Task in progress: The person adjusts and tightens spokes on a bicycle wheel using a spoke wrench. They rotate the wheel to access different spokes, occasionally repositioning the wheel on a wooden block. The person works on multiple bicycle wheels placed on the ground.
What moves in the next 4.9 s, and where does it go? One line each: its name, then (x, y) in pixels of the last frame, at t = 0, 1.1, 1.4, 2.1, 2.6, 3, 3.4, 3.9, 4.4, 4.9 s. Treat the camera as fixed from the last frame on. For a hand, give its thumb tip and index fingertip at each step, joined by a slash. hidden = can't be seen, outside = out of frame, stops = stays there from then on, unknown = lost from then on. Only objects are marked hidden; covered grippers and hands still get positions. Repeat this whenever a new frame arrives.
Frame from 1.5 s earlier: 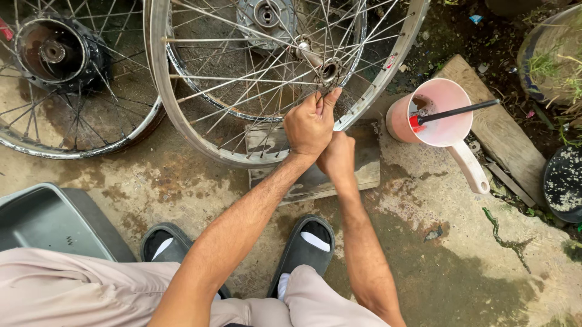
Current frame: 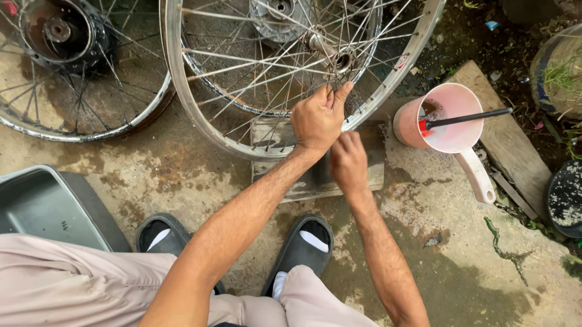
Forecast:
silver spoked bicycle wheel with slim hub: (326, 49) (312, 47) (315, 48) (310, 54) (297, 41) (310, 48) (318, 49) (314, 50) (319, 52) (311, 47)
small dark piece of sandpaper: hidden hidden hidden hidden (437, 100) (432, 97) (379, 112) hidden hidden hidden
left hand: (350, 86)/(331, 110) (339, 83)/(319, 110) (339, 86)/(322, 113) (344, 83)/(323, 112) (337, 66)/(340, 94) (352, 70)/(351, 93) (360, 73)/(355, 97) (354, 72)/(350, 95) (356, 79)/(350, 101) (349, 69)/(347, 91)
right hand: (334, 150)/(331, 140) (318, 154)/(312, 148) (328, 145)/(324, 142) (346, 131)/(342, 122) (441, 110)/(439, 101) (440, 99)/(435, 91) (383, 118)/(380, 107) (349, 132)/(347, 122) (344, 145)/(342, 134) (346, 144)/(339, 130)

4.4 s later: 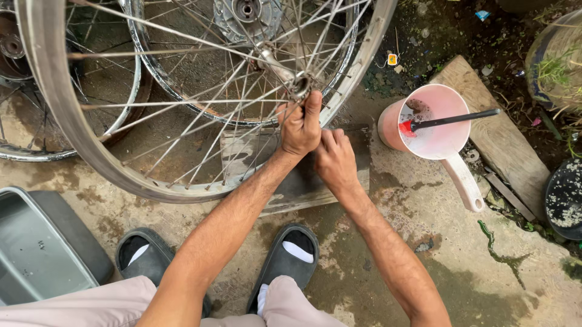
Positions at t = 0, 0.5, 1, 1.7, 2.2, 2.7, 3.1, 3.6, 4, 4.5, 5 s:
silver spoked bicycle wheel with slim hub: (277, 68) (268, 64) (275, 66) (277, 65) (278, 68) (266, 61) (263, 57) (260, 52) (260, 49) (259, 47) (252, 47)
left hand: (315, 96)/(313, 117) (306, 87)/(309, 107) (312, 91)/(310, 118) (312, 90)/(311, 115) (312, 92)/(312, 119) (300, 83)/(308, 96) (298, 78)/(309, 92) (293, 77)/(303, 87) (292, 73)/(305, 90) (291, 71)/(305, 86) (284, 70)/(298, 91)
right hand: (315, 158)/(313, 147) (314, 158)/(307, 144) (317, 151)/(313, 144) (310, 156)/(306, 150) (317, 154)/(309, 146) (314, 147)/(312, 138) (319, 139)/(316, 134) (319, 135)/(311, 129) (312, 137)/(306, 134) (316, 135)/(304, 133) (313, 132)/(300, 129)

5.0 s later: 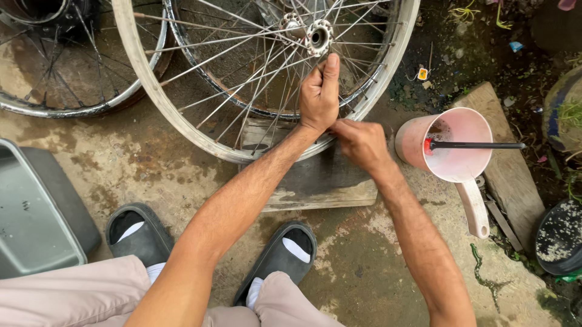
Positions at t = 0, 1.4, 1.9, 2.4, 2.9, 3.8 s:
silver spoked bicycle wheel with slim hub: (303, 32) (319, 30) (308, 54) (325, 55) (347, 56) (375, 60)
small dark piece of sandpaper: hidden (436, 55) (451, 32) (453, 59) (417, 118) hidden
left hand: (333, 62)/(339, 86) (333, 67)/(356, 71) (319, 101)/(271, 79) (338, 101)/(300, 92) (351, 106)/(323, 86) (373, 101)/(364, 80)
right hand: (341, 129)/(329, 125) (429, 51)/(435, 47) (444, 29)/(451, 26) (448, 61)/(450, 53) (414, 123)/(415, 118) (363, 137)/(363, 124)

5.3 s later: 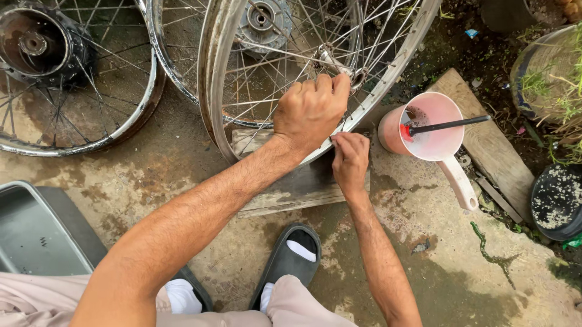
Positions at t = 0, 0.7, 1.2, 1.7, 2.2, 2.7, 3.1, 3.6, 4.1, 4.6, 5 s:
silver spoked bicycle wheel with slim hub: (336, 65) (337, 67) (336, 63) (302, 84) (295, 79) (267, 62) (132, 39) (73, 44) (114, 27) (142, 26) (140, 24)
small dark piece of sandpaper: hidden hidden (354, 141) (342, 152) (308, 165) (282, 141) (184, 121) (135, 101) (155, 100) (181, 104) (161, 114)
left hand: (331, 87)/(327, 88) (334, 88)/(327, 90) (341, 107)/(324, 80) (302, 123)/(284, 82) (295, 113)/(273, 75) (268, 109)/(237, 52) (66, 165)/outside (62, 136)/(69, 133) (90, 111)/(96, 110) (109, 112)/(118, 110) (109, 113)/(127, 112)
right hand: (334, 146)/(330, 139) (332, 142)/(332, 137) (343, 144)/(345, 138) (330, 158)/(331, 150) (302, 169)/(308, 161) (278, 145)/(288, 137) (177, 125)/(191, 120) (125, 102)/(139, 98) (152, 103)/(161, 97) (172, 114)/(177, 105) (161, 119)/(162, 111)

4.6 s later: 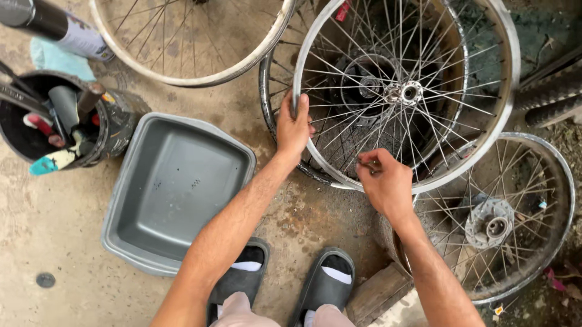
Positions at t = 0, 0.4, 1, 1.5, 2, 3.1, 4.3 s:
small dark piece of sandpaper: (369, 166) (334, 142) (332, 143) (333, 141) (335, 137) (345, 154) (340, 151)
right hand: (356, 165)/(363, 160) (332, 147)/(335, 140) (324, 141)/(327, 137) (327, 139)/(329, 134) (332, 135)/(335, 131) (337, 151)/(339, 145) (334, 152)/(336, 148)

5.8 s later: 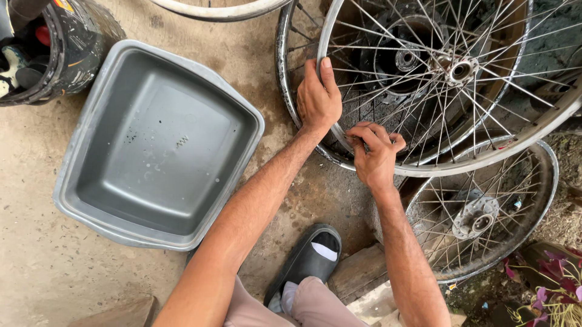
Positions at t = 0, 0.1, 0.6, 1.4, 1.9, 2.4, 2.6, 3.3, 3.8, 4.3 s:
silver spoked bicycle wheel with slim hub: (450, 67) (448, 67) (450, 63) (447, 71) (451, 78) (446, 76) (447, 82) (475, 98) (517, 116) outside
small dark piece of sandpaper: (358, 142) (356, 140) (347, 131) (330, 117) (342, 128) (337, 114) (343, 128) (375, 140) (395, 166) (436, 208)
left hand: (326, 62)/(324, 67) (326, 62)/(325, 68) (326, 62)/(326, 69) (320, 64)/(327, 73) (322, 62)/(329, 74) (320, 62)/(328, 73) (323, 63)/(328, 76) (357, 83)/(354, 89) (391, 98)/(380, 103) (472, 156)/(443, 149)
right hand: (352, 137)/(348, 133) (354, 138)/(349, 134) (363, 137)/(356, 132) (339, 118)/(335, 109) (338, 123)/(335, 114) (342, 124)/(341, 114) (342, 125)/(335, 118) (367, 130)/(377, 126) (390, 149)/(404, 149) (431, 193)/(443, 187)

